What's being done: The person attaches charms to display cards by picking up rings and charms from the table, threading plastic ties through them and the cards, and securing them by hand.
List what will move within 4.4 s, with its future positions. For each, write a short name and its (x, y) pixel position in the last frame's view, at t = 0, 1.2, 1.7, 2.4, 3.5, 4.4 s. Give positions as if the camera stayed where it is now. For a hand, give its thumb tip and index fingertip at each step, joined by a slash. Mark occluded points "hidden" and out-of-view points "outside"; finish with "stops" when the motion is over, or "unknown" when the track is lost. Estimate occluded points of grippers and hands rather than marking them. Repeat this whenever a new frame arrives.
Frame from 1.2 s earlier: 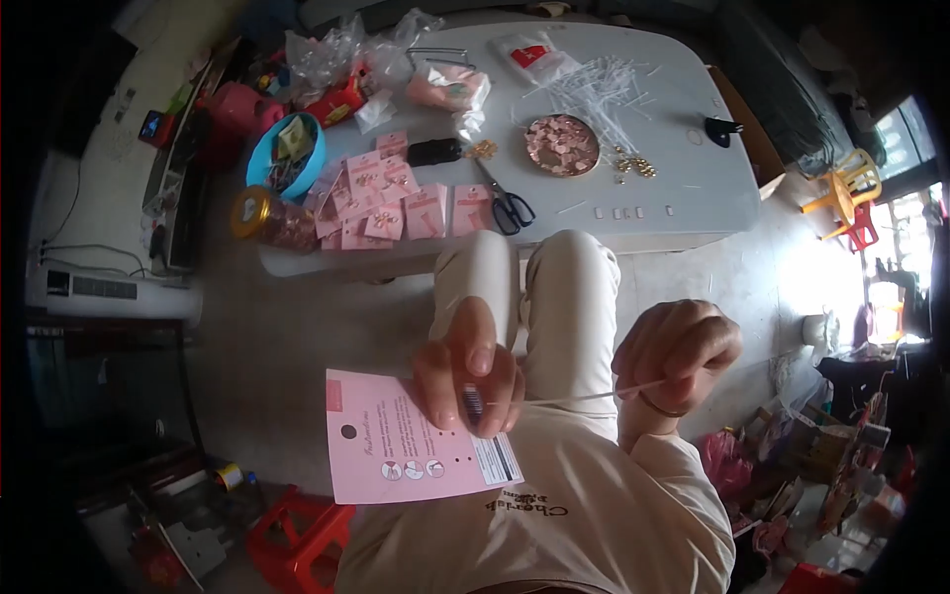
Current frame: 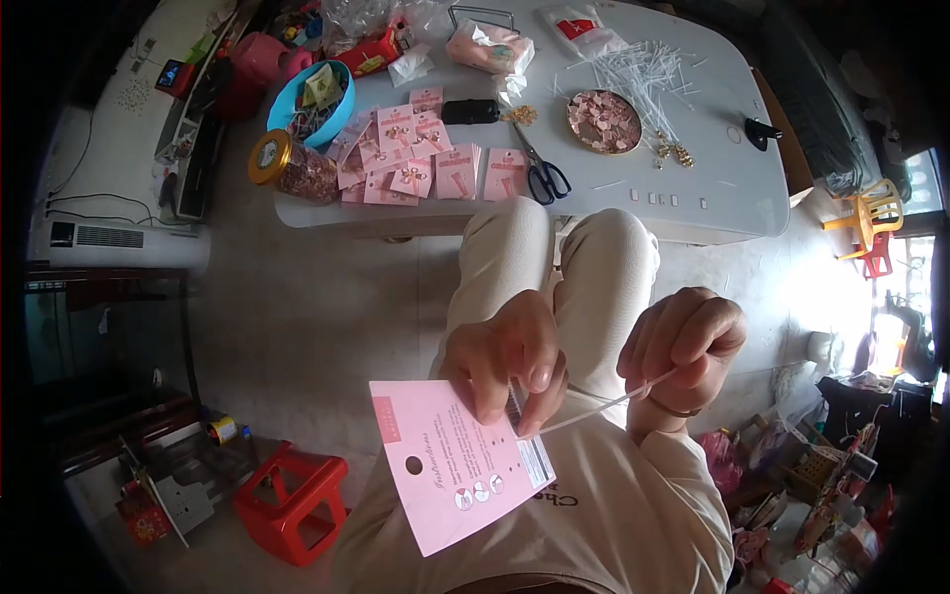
pink display card: (457, 462) (470, 474) (472, 478) (557, 396) (608, 425) (623, 409)
white plastic tie: (591, 411) (606, 407) (607, 409) (606, 330) hidden hidden
left hand: (485, 434)/(482, 418) (507, 439)/(495, 427) (510, 446)/(501, 429) (529, 380)/(549, 380) (578, 417)/(562, 417) (577, 411)/(575, 408)
right hand: (700, 373)/(680, 366) (709, 366)/(691, 348) (710, 365)/(689, 348) (656, 293)/(656, 288) (595, 422)/(592, 424) (594, 405)/(586, 396)

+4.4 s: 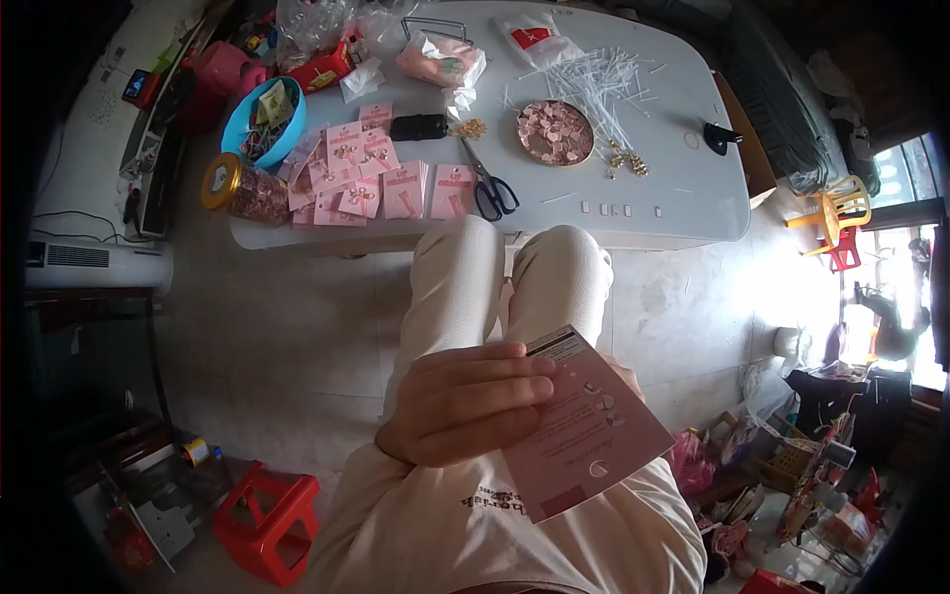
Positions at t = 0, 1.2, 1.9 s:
pink display card: (580, 423) (447, 238) (445, 255)
left hand: (534, 427)/(531, 426) (446, 260)/(443, 259) (439, 264)/(443, 265)
right hand: (553, 418)/(544, 409) (500, 305)/(495, 315) (535, 177)/(540, 182)

